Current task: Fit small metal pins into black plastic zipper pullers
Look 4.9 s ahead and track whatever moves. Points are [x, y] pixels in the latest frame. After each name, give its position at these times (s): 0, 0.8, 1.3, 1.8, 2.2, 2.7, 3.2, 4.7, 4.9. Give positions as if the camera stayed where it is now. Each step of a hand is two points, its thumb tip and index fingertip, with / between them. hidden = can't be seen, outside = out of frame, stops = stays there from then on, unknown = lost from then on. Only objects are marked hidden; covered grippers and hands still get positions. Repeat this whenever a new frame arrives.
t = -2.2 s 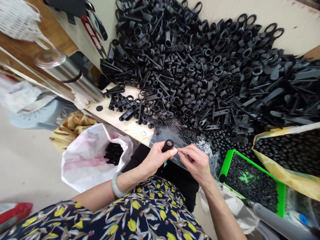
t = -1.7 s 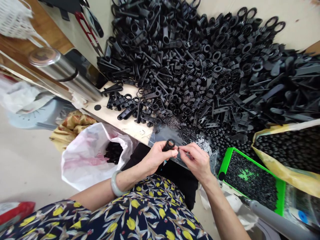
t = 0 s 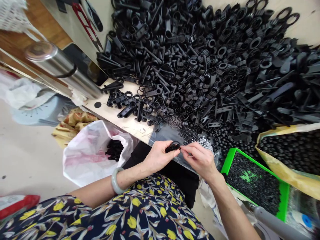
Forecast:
thin metal needle tool: [183, 150] [186, 148] [183, 155] [182, 166] [181, 166] [181, 167] [180, 159] [184, 149] [186, 148]
left hand: [180, 151]/[176, 155] [186, 151]/[183, 149] [183, 163]/[182, 155] [181, 163]/[177, 156] [181, 161]/[179, 155] [182, 153]/[178, 157] [181, 152]/[178, 157] [179, 152]/[179, 149] [175, 147]/[178, 143]
right hand: [185, 151]/[180, 149] [188, 149]/[184, 147] [185, 153]/[181, 150] [183, 157]/[177, 150] [183, 158]/[177, 152] [182, 157]/[177, 153] [182, 155]/[177, 154] [188, 153]/[184, 150] [189, 153]/[185, 149]

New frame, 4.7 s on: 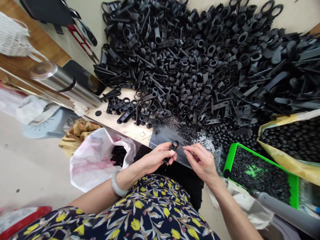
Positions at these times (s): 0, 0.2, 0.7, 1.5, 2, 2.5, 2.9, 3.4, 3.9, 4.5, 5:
black plastic zipper puller: [172, 149] [173, 142] [167, 134] [167, 138] [171, 142] [168, 149] [170, 146] [167, 154] [169, 152] [172, 141] [164, 137]
thin metal needle tool: [183, 149] [186, 147] [185, 147] [183, 141] [177, 133] hidden hidden hidden hidden [186, 141] [181, 139]
left hand: [179, 151]/[178, 149] [175, 147]/[177, 143] [166, 139]/[172, 131] [170, 141]/[169, 138] [181, 150]/[177, 145] [179, 154]/[177, 148] [175, 146]/[175, 152] [173, 145]/[173, 153] [174, 145]/[174, 152] [172, 142]/[170, 144] [175, 140]/[172, 142]
right hand: [188, 152]/[183, 149] [188, 152]/[185, 149] [189, 151]/[185, 149] [183, 145]/[182, 146] [180, 139]/[177, 137] [172, 144]/[169, 144] [173, 141]/[172, 141] [173, 142]/[172, 142] [173, 141]/[171, 142] [188, 145]/[187, 144] [185, 141]/[184, 140]

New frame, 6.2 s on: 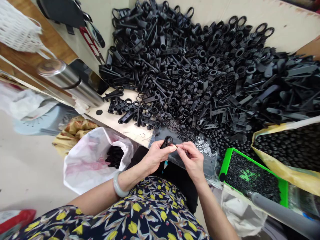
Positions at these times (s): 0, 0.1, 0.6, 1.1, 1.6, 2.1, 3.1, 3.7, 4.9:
black plastic zipper puller: [166, 142] [167, 143] [171, 140] [171, 137] [168, 138] [170, 137] [168, 142] [167, 140] [169, 147]
thin metal needle tool: [178, 147] [179, 147] [181, 141] [184, 137] [181, 143] [181, 142] [179, 146] [179, 147] [183, 153]
left hand: [177, 147]/[173, 149] [178, 148]/[173, 150] [182, 141]/[176, 145] [184, 140]/[180, 139] [179, 143]/[177, 143] [180, 144]/[178, 143] [178, 147]/[175, 149] [176, 146]/[173, 148] [180, 151]/[176, 153]
right hand: [179, 149]/[176, 147] [180, 149]/[177, 148] [182, 143]/[179, 141] [185, 139]/[183, 138] [183, 144]/[180, 145] [182, 144]/[179, 145] [181, 149]/[178, 146] [180, 148]/[178, 147] [183, 151]/[179, 151]

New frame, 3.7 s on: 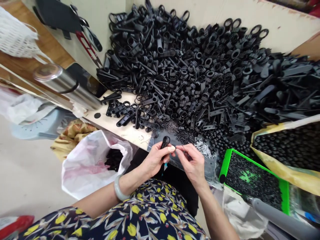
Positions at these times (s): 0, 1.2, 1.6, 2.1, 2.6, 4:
black plastic zipper puller: [165, 143] [168, 149] [172, 152] stops
thin metal needle tool: [178, 149] [181, 155] [182, 152] [177, 166] [177, 168] [175, 158]
left hand: [175, 148]/[172, 150] [179, 153]/[175, 155] [181, 162]/[180, 154] [182, 162]/[181, 155] [179, 159]/[177, 159] [175, 157]/[177, 149]
right hand: [179, 150]/[176, 149] [181, 153]/[178, 153] [184, 153]/[179, 151] [180, 159]/[174, 155] stops

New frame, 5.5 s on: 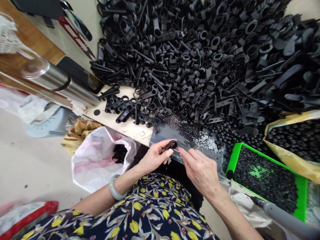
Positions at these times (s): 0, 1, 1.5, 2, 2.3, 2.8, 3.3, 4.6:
black plastic zipper puller: [171, 145] [168, 145] [131, 116] [129, 115] stops
black plastic zipper puller: hidden hidden hidden [152, 119] [167, 155] [159, 136] [179, 144] [163, 140]
thin metal needle tool: [177, 151] [172, 151] [182, 138] [154, 123] [173, 158] [181, 130] [187, 141] [175, 142]
left hand: [175, 151]/[177, 141] [171, 147]/[171, 139] [135, 121]/[133, 110] [129, 112]/[132, 99] [168, 159]/[174, 156] [169, 139]/[165, 139] [178, 145]/[178, 145] [174, 143]/[172, 142]
right hand: [185, 156]/[179, 149] [185, 158]/[177, 151] [186, 147]/[182, 142] [156, 125]/[158, 119] [175, 156]/[170, 147] [183, 135]/[180, 135] [191, 143]/[188, 143] [177, 144]/[175, 146]

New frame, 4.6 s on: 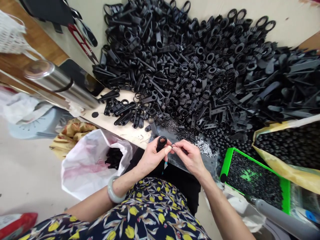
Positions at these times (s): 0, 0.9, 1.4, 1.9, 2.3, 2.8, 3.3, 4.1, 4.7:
black plastic zipper puller: [162, 143] [162, 144] [162, 144] [162, 144] [161, 143] [164, 148] [167, 154] stops
thin metal needle tool: [174, 146] [174, 148] [174, 149] [174, 147] [174, 147] [176, 153] [179, 150] [175, 162] [174, 158]
left hand: [172, 147]/[170, 146] [173, 148]/[171, 146] [174, 149]/[171, 147] [174, 149]/[171, 146] [172, 146]/[171, 143] [172, 151]/[174, 142] [173, 164]/[173, 151] [174, 161]/[169, 156] [174, 156]/[170, 159]
right hand: [175, 148]/[173, 150] [178, 151]/[174, 152] [177, 152]/[173, 152] [176, 150]/[173, 148] [175, 148]/[173, 148] [175, 153]/[172, 154] [181, 152]/[178, 152] [177, 159]/[170, 155] [175, 158]/[171, 157]

